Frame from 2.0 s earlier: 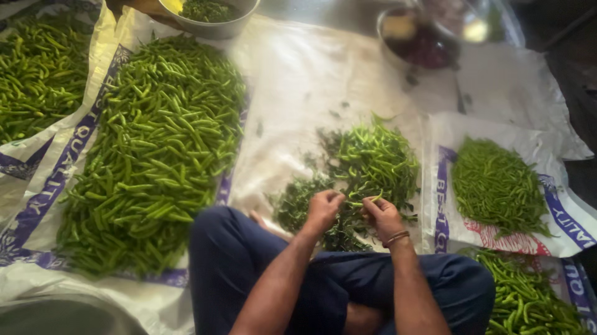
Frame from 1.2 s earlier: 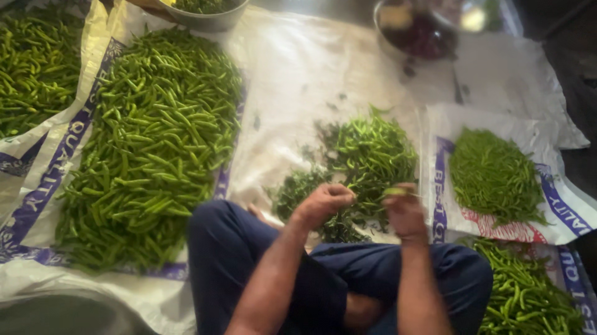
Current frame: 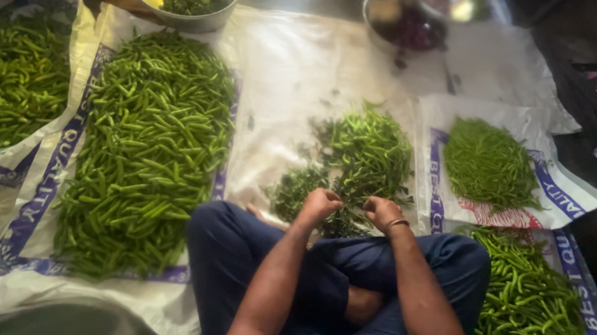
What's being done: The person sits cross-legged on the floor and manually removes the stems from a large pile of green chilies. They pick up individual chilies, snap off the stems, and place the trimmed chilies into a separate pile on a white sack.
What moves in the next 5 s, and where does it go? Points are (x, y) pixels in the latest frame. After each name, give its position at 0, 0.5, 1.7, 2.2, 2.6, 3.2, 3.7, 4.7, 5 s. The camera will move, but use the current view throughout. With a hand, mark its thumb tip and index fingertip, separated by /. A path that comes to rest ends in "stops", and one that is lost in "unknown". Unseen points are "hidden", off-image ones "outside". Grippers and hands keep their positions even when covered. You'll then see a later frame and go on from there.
green chili: hidden hidden hidden (354, 197) (466, 207) hidden hidden hidden hidden
left hand: (341, 205)/(340, 201) (351, 203)/(350, 199) (334, 196)/(332, 190) (349, 196)/(348, 193) (315, 188)/(302, 174) (345, 200)/(344, 196) (350, 197)/(350, 191) (315, 192)/(306, 175) (328, 193)/(328, 188)
right hand: (366, 213)/(366, 207) (354, 216)/(357, 212) (356, 210)/(356, 205) (356, 207)/(355, 199) (400, 195)/(411, 188) (376, 200)/(377, 193) (369, 198)/(371, 192) (391, 194)/(389, 188) (373, 202)/(371, 200)

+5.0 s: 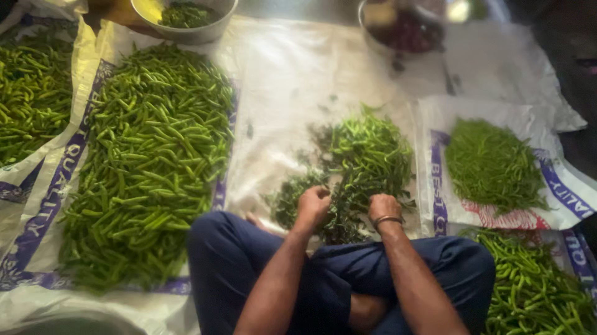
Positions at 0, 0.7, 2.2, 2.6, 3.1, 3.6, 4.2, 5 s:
green chili: hidden hidden hidden (377, 209) (359, 207) (414, 196) hidden hidden
left hand: (328, 197)/(327, 191) (337, 186)/(335, 179) (331, 192)/(327, 186) (346, 200)/(345, 198) (354, 205)/(355, 205) (327, 192)/(327, 187) stops
right hand: (374, 204)/(373, 202) (374, 201)/(374, 198) (380, 205)/(394, 210) (376, 213)/(376, 217) (361, 214)/(359, 211) (408, 199)/(406, 197) (448, 200)/(453, 200) (356, 200)/(355, 200)

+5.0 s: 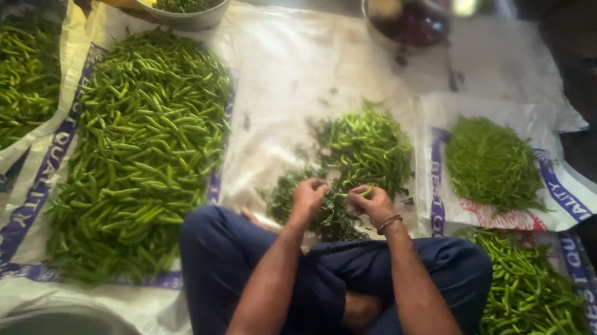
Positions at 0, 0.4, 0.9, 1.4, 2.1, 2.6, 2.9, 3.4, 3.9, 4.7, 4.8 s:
green chili: (365, 193) (361, 191) (344, 191) hidden hidden hidden hidden hidden hidden hidden hidden
green chili: hidden hidden hidden hidden (407, 193) (352, 196) (350, 192) (346, 194) hidden hidden hidden
left hand: (326, 186)/(324, 183) (331, 189)/(331, 186) (337, 194)/(337, 186) (316, 175)/(316, 178) (302, 166)/(304, 167) (320, 179)/(320, 179) (331, 186)/(331, 184) (341, 199)/(342, 191) (327, 188)/(327, 187) (306, 168)/(307, 168) (314, 172)/(315, 173)
right hand: (351, 194)/(350, 194) (351, 191)/(350, 190) (355, 192)/(354, 186) (357, 185)/(358, 182) (393, 190)/(399, 187) (361, 202)/(361, 195) (358, 198)/(357, 192) (354, 196)/(354, 184) (347, 193)/(354, 182) (389, 172)/(392, 172) (386, 170)/(389, 168)

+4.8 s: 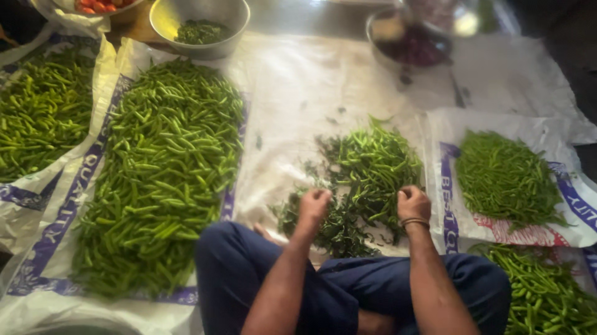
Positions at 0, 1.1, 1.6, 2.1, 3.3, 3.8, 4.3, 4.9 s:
green chili: hidden (390, 201) (374, 205) hidden hidden hidden hidden hidden
left hand: (327, 193)/(329, 194) (361, 211)/(360, 203) (362, 216)/(364, 217) (340, 217)/(339, 211) (337, 219)/(335, 217) (352, 213)/(351, 208) (272, 177)/(273, 175) (329, 192)/(330, 189)
right hand: (401, 191)/(404, 190) (397, 200)/(402, 191) (389, 200)/(388, 196) (388, 222)/(383, 214) (370, 212)/(371, 210) (362, 214)/(361, 210) (435, 192)/(427, 194) (383, 174)/(384, 172)

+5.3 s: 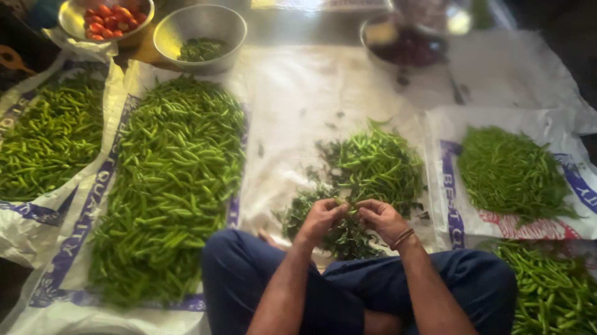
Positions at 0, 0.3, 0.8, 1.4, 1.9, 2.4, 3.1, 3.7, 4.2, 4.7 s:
green chili: hidden hidden hidden (369, 208) (358, 217) (503, 246) hidden hidden hidden hidden
green chili: hidden hidden hidden hidden hidden hidden (404, 199) (354, 213) (348, 216) hidden
left hand: (347, 206)/(347, 212) (344, 206)/(343, 212) (269, 183)/(274, 182) (358, 204)/(358, 200) (353, 209)/(353, 212) (331, 216)/(325, 206) (333, 209)/(333, 206) (338, 214)/(337, 213) (343, 218)/(343, 212) (294, 191)/(296, 193)
right hand: (363, 209)/(358, 207) (355, 213)/(352, 213) (425, 182)/(420, 184) (378, 211)/(376, 208) (362, 225)/(360, 214) (449, 225)/(445, 206) (398, 202)/(395, 199) (359, 214)/(359, 210) (358, 217)/(355, 215) (416, 195)/(407, 197)

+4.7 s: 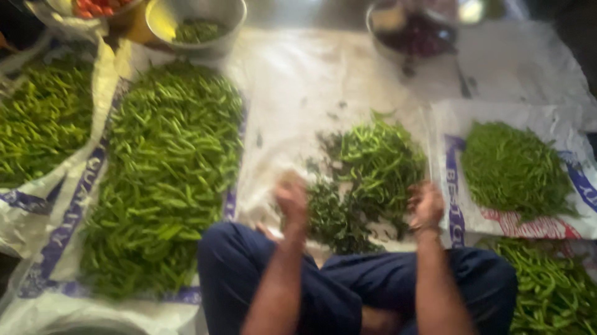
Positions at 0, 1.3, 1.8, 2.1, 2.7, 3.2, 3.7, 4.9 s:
green chili: hidden hidden hidden hidden hidden (367, 205) (455, 204) hidden
left hand: (297, 175)/(300, 177) (344, 197)/(344, 194) (352, 204)/(353, 197) (340, 203)/(342, 203) (319, 177)/(322, 179) (361, 199)/(361, 198) (328, 188)/(323, 182) (359, 204)/(360, 206)
right hand: (422, 183)/(413, 185) (369, 203)/(370, 202) (368, 200)/(366, 196) (366, 203)/(366, 199) (386, 172)/(379, 170) (370, 213)/(372, 208) (396, 194)/(396, 186) (368, 209)/(364, 207)

